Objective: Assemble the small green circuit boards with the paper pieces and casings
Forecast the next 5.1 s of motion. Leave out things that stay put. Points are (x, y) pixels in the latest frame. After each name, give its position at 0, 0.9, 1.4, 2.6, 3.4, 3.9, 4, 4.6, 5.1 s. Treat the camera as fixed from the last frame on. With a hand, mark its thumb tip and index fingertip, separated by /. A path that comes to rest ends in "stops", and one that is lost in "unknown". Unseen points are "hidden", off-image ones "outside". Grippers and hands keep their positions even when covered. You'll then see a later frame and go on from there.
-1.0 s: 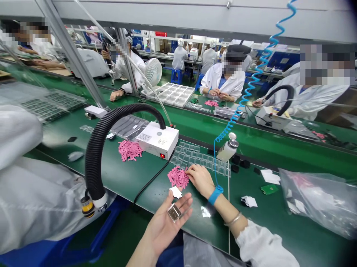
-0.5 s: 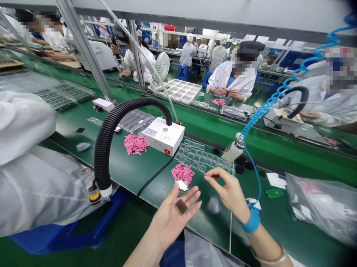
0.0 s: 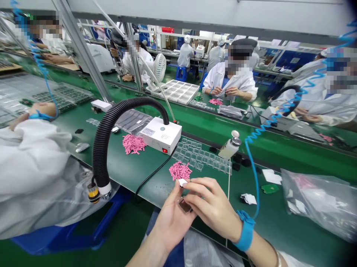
white paper piece: (182, 182) (186, 185) (187, 187) (191, 203) (193, 205) (192, 205) (192, 206) (195, 208) (203, 208)
left hand: (179, 182)/(185, 184) (185, 189)/(192, 184) (183, 186)/(191, 185) (181, 182)/(193, 179) (197, 205)/(198, 183) (196, 206)/(196, 181) (196, 207)/(197, 180) (188, 190)/(200, 180) (201, 193)/(209, 185)
right hand: (189, 201)/(185, 201) (187, 202)/(186, 208) (203, 191)/(201, 187) (197, 211)/(199, 211) (194, 213)/(195, 206) (197, 212)/(194, 206) (197, 213)/(195, 205) (197, 211)/(196, 204) (204, 209)/(207, 207)

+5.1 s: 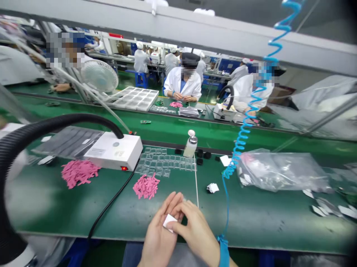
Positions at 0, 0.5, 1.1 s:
white paper piece: (170, 222) (159, 226) (161, 207)
small green circuit board: (224, 175) (228, 174) (181, 204)
left hand: (167, 205)/(173, 194) (161, 205)/(157, 207) (160, 192)/(161, 187)
right hand: (171, 222)/(172, 220) (231, 175)/(225, 172) (185, 208)/(178, 203)

